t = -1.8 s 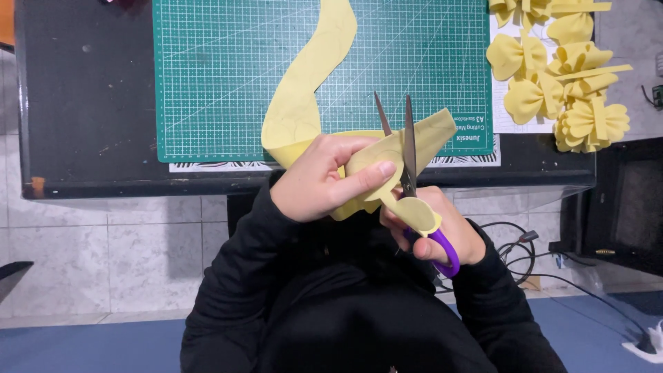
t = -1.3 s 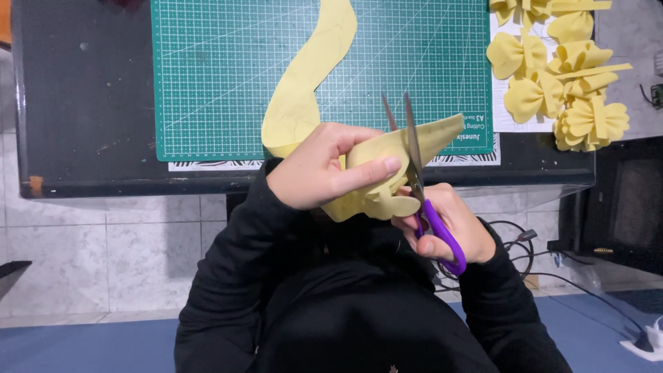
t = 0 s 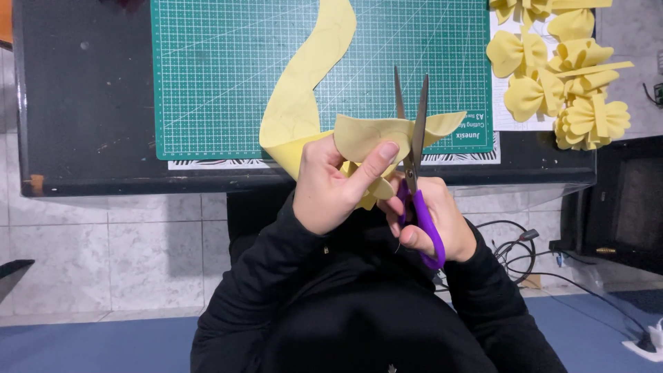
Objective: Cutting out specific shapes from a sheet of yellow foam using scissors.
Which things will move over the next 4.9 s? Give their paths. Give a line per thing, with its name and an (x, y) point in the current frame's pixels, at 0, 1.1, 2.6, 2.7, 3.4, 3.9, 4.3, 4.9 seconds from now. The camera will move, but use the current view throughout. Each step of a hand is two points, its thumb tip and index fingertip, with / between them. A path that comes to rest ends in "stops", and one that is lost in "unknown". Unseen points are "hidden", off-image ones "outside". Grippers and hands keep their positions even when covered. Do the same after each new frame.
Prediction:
purple-handled scissors: (411, 178) (420, 181) (423, 182) (424, 181) (422, 175) (421, 176) (430, 171) (404, 175)
long yellow foam sheet: (292, 122) (292, 123) (288, 117) (287, 117) (288, 112) (287, 104) (283, 114) (291, 119)
left hand: (399, 152)/(397, 166) (393, 157)/(385, 166) (386, 158)/(383, 170) (391, 154)/(389, 162) (394, 155)/(390, 72) (388, 156)/(387, 61) (358, 143)/(357, 78) (387, 150)/(376, 128)
right hand: (402, 244)/(403, 222) (414, 250)/(419, 226) (416, 252)/(422, 227) (416, 249)/(422, 227) (416, 243)/(414, 212) (415, 247)/(425, 219) (413, 237)/(417, 215) (372, 238)/(392, 215)

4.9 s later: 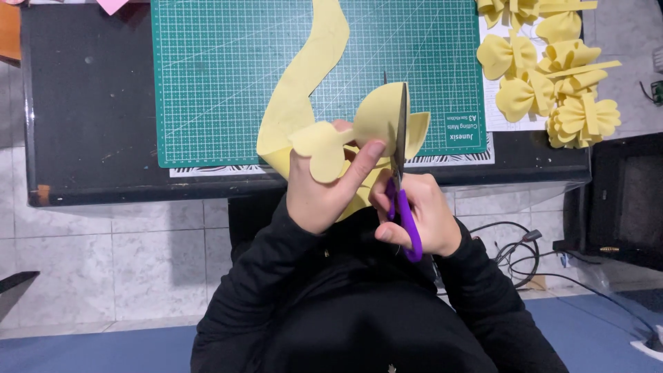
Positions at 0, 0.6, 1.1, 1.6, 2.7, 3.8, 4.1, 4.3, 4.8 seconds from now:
purple-handled scissors: (399, 176) (401, 174) (404, 178) (410, 177) (415, 176) (401, 175) (400, 174) (404, 175) (397, 177)
left hand: (381, 152)/(369, 130) (379, 146)/(373, 150) (377, 146)/(369, 152) (375, 145)/(370, 157) (378, 159)/(372, 151) (375, 145)/(380, 110) (385, 137)/(384, 127) (397, 133)/(392, 127) (384, 140)/(383, 136)
right hand: (368, 239)/(388, 216) (381, 243)/(388, 209) (390, 245)/(405, 218) (398, 248)/(415, 218) (406, 237)/(434, 208) (393, 238)/(381, 211) (390, 242)/(385, 212) (402, 242)/(381, 208) (407, 232)/(370, 211)

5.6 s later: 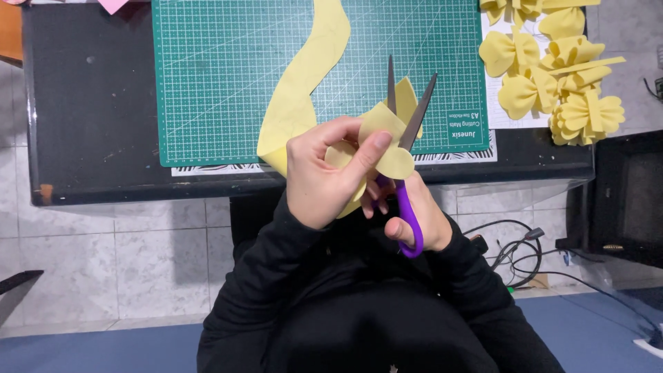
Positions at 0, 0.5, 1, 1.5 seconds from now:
left hand: (384, 134)/(387, 136) (388, 133)/(384, 140) (389, 143)/(384, 150) (380, 150)/(375, 148)
right hand: (396, 235)/(378, 203) (391, 234)/(394, 214) (402, 243)/(393, 211) (402, 239)/(405, 212)

